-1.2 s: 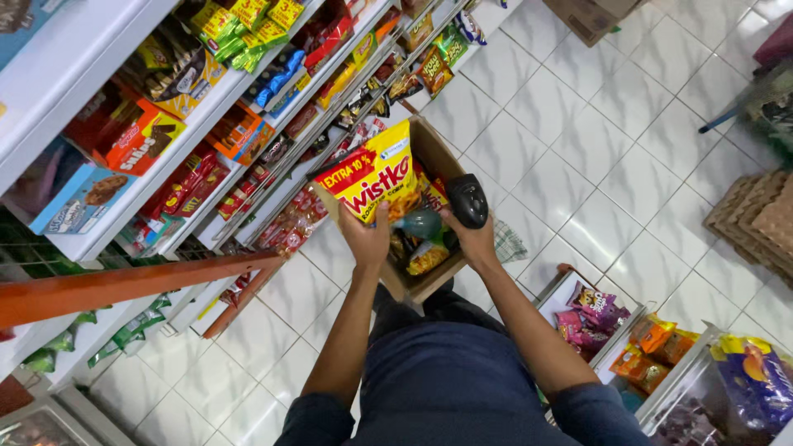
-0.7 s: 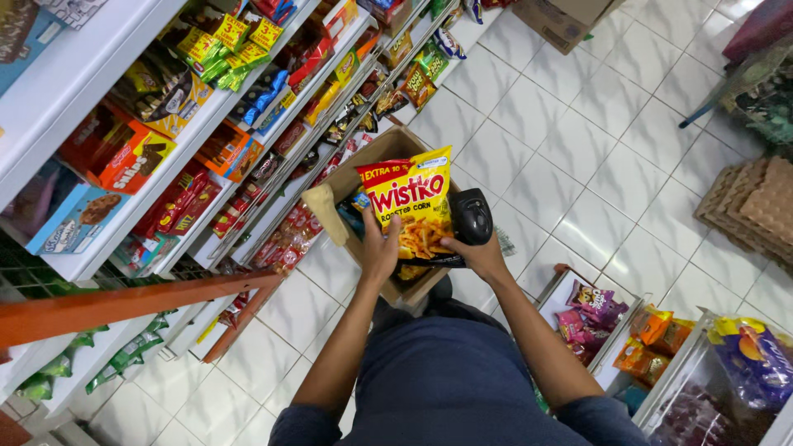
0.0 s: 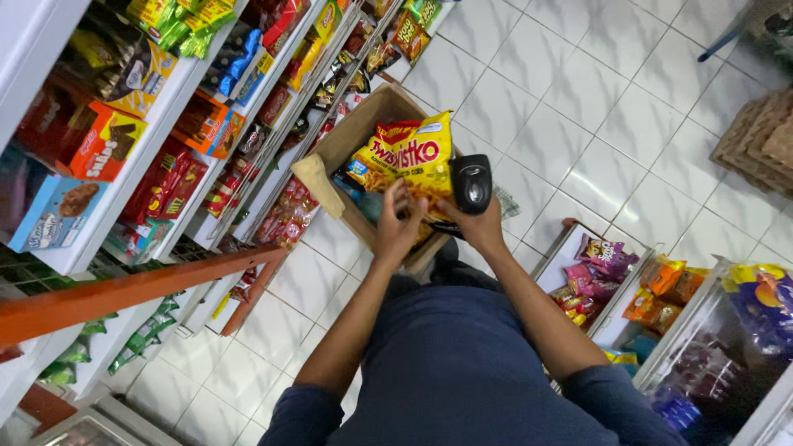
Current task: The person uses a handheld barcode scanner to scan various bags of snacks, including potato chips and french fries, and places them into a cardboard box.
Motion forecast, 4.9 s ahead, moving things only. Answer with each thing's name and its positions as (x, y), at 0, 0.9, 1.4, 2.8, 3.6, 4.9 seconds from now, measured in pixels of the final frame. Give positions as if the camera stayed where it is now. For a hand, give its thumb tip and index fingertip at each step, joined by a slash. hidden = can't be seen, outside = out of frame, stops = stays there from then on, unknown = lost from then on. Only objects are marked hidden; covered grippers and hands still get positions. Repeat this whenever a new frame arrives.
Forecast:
yellow and black Twistko snack bag: (415, 167) (391, 181) (412, 161) (405, 144) (392, 162) (375, 198)
black handheld barcode scanner: (471, 183) (490, 186) (441, 196) (437, 203) (417, 213) (419, 187)
green and white checked cloth: (506, 204) (455, 194) (458, 149) (453, 143) (424, 156) (410, 210)
left hand: (422, 198)/(397, 177) (400, 202)/(393, 189) (420, 203)/(391, 169) (418, 194)/(385, 156) (403, 207)/(380, 174) (383, 212)/(353, 193)
right hand: (442, 206)/(454, 194) (471, 197)/(485, 188) (438, 204)/(448, 162) (435, 206)/(444, 174) (420, 223)/(419, 185) (425, 202)/(417, 167)

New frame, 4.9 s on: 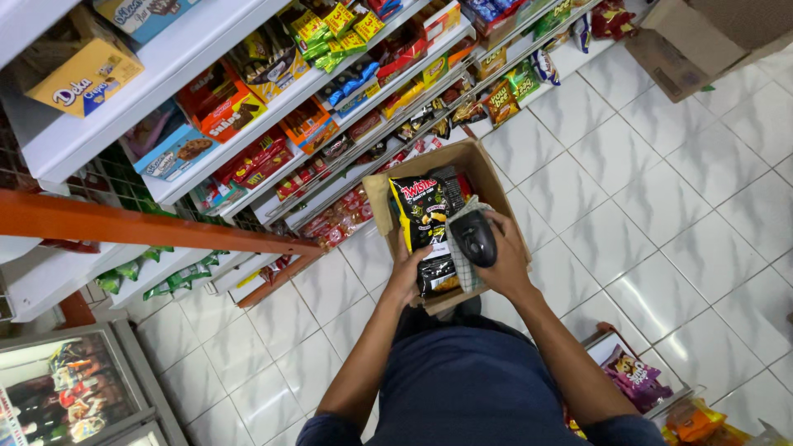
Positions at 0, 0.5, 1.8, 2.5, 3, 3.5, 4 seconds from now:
yellow and black Twistko snack bag: (428, 233) (434, 219) (439, 222) (407, 213) (391, 169) (159, 69) hidden
black handheld barcode scanner: (473, 238) (490, 219) (515, 228) (480, 257) (453, 182) (295, 72) outside
green and white checked cloth: (463, 254) (493, 246) (501, 226) (501, 226) (501, 226) (501, 226) hidden
left hand: (431, 248)/(409, 221) (441, 240)/(417, 214) (449, 254)/(433, 232) (436, 255)/(402, 232) (355, 249)/(316, 214) (171, 182)/(134, 131) outside
right hand: (474, 253)/(479, 220) (492, 234)/(491, 213) (496, 240)/(511, 230) (462, 277)/(467, 261) (427, 214)/(419, 185) (259, 133)/(265, 87) outside

